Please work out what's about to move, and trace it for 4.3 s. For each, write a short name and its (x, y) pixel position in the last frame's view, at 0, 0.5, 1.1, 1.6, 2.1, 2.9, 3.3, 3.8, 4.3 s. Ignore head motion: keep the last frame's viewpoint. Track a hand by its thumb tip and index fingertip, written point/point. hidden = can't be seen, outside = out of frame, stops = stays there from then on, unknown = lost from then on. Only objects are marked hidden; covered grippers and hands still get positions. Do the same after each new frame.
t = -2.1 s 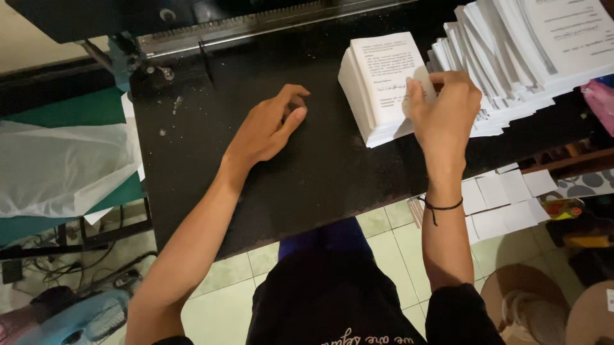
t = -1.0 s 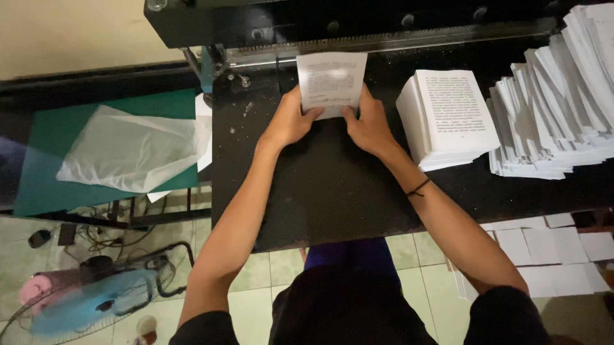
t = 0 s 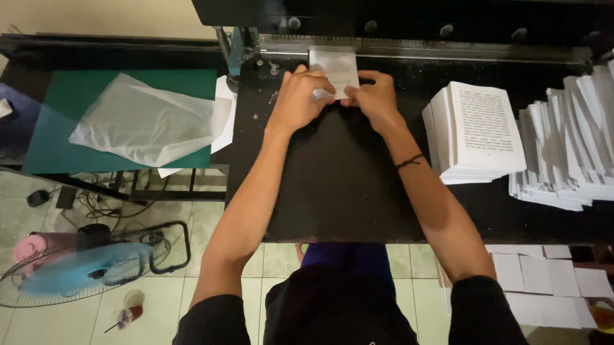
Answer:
bundle of printed pages: (335, 73) (332, 71) (335, 72) (337, 63) (402, 48) outside stops
bundle of printed pages: (485, 127) (485, 127) (485, 127) (485, 127) (485, 127) (485, 127) (485, 127) (496, 115) (380, 92)
left hand: (332, 101)/(334, 96) (323, 99)/(325, 97) (324, 100)/(327, 96) (336, 77)/(305, 40) (323, 67)/(330, 53) (350, 85)/(349, 75) (352, 90)/(354, 76) (360, 92)/(358, 75) (368, 94)/(358, 82)
right hand: (345, 90)/(353, 77) (343, 85)/(354, 73) (345, 83)/(358, 68) (351, 89)/(356, 67) (410, 82)/(429, 60) (589, 137)/(589, 130) (501, 132)/(520, 132) (507, 129)/(529, 127) (382, 107)/(396, 93)

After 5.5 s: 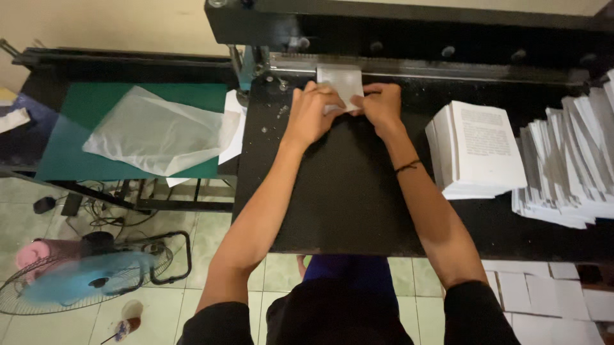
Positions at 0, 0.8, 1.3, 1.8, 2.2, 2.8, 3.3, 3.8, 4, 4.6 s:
bundle of printed pages: (341, 88) (339, 88) (339, 89) (342, 89) (405, 91) outside outside stops
left hand: (342, 113)/(343, 111) (329, 117)/(329, 105) (331, 114)/(330, 97) (346, 113)/(337, 83) (317, 75)/(320, 67) (324, 81)/(324, 76) (334, 84)/(329, 82) (331, 84)/(329, 82) (332, 86)/(333, 84) (345, 88)/(342, 84)
right hand: (351, 97)/(360, 88) (352, 108)/(361, 89) (351, 106)/(357, 88) (356, 105)/(353, 103) (408, 131)/(426, 118) outside outside (511, 155)/(534, 144) (493, 151)/(522, 144) (490, 146)/(523, 149)

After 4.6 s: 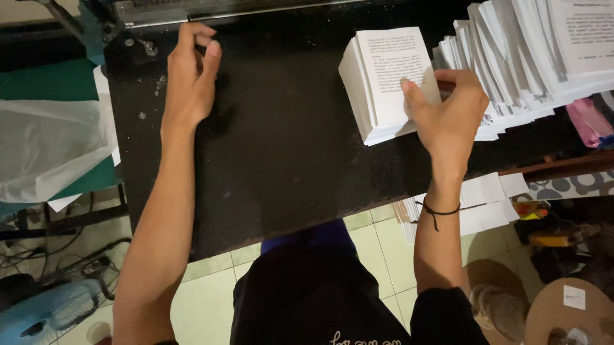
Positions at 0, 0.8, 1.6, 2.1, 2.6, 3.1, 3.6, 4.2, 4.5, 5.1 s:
bundle of printed pages: (398, 77) (280, 53) (269, 57) (235, 66) (228, 38) (226, 38) (230, 52) (233, 41) stops
left hand: (214, 43)/(216, 36) (268, 63)/(250, 52) (263, 74)/(252, 37) (225, 76)/(187, 49) (232, 75)/(232, 65) (230, 74)/(227, 64) (219, 55)/(197, 46) (229, 60)/(213, 23) (225, 59)/(214, 27) (230, 65)/(200, 47)
right hand: (402, 81)/(435, 78) (288, 68)/(290, 36) (282, 77)/(285, 31) (260, 79)/(260, 62) (247, 50)/(253, 40) (240, 59)/(250, 32) (244, 61)/(246, 52) (241, 60)/(233, 39) (239, 59)/(234, 38) (246, 65)/(254, 32)

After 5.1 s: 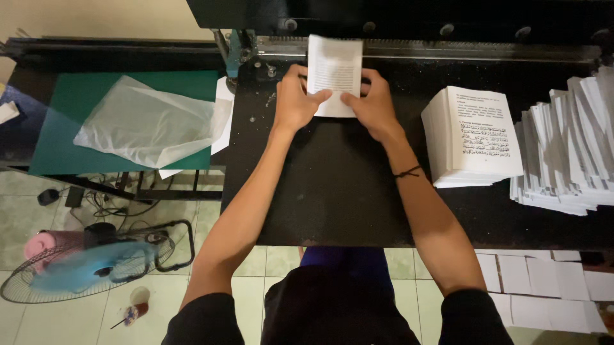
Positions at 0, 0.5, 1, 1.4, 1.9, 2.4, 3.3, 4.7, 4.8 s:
left hand: (330, 93)/(310, 76) (331, 99)/(298, 77) (330, 94)/(310, 81) (324, 88)/(306, 79) (336, 103)/(332, 89) (331, 103)/(333, 92) (321, 103)/(322, 93) stops
right hand: (342, 96)/(355, 71) (344, 100)/(352, 62) (348, 98)/(349, 78) (341, 90)/(344, 72) (342, 81)/(344, 64) (343, 81)/(348, 64) (344, 93)/(353, 74) (344, 85)/(358, 73) (346, 82)/(360, 72)

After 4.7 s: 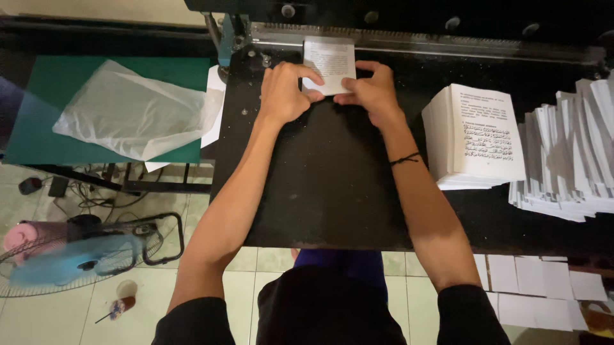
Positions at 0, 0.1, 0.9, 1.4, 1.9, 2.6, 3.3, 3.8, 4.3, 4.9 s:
bundle of printed pages: (329, 66) (329, 66) (329, 60) (331, 48) (335, 29) (394, 35) outside stops
bundle of printed pages with Arabic script: (487, 131) (487, 131) (487, 131) (487, 131) (487, 131) (487, 131) (487, 131) (487, 131) (486, 129) (434, 96)
left hand: (321, 95)/(322, 85) (321, 96)/(323, 85) (317, 55)/(317, 42) (326, 64)/(318, 34) (328, 92)/(323, 88) (350, 112)/(345, 49) (359, 91)/(363, 67) (361, 96)/(366, 73) (364, 98)/(370, 75) (396, 125)/(399, 77)
right hand: (343, 79)/(357, 66) (344, 75)/(360, 66) (330, 60)/(339, 38) (335, 58)/(347, 22) (310, 63)/(318, 26) (393, 39)/(405, 2) outside (507, 136)/(519, 143) (505, 135)/(530, 139) (464, 122)/(487, 134)

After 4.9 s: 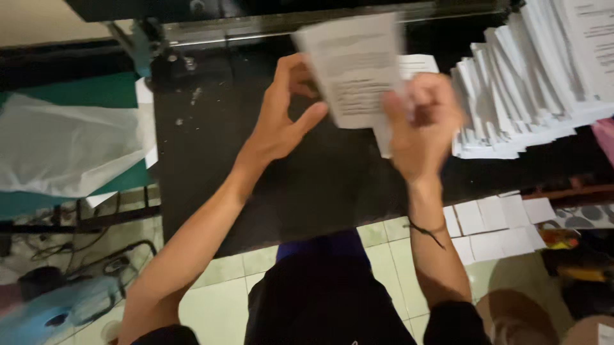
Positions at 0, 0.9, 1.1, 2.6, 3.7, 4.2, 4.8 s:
bundle of printed pages with Arabic script: (355, 71) (302, 70) (300, 72) (254, 56) (255, 55) (258, 51) (253, 41)
left hand: (322, 108)/(316, 58) (291, 84)/(278, 70) (291, 89)/(289, 50) (252, 89)/(256, 80) (249, 90)/(248, 81) (239, 52)/(193, 17) (248, 61)/(236, 32)
right hand: (387, 91)/(411, 99) (308, 88)/(311, 71) (309, 92)/(310, 71) (272, 76)/(279, 49) (274, 76)/(279, 48) (288, 78)/(283, 62) (265, 52)/(272, 15)

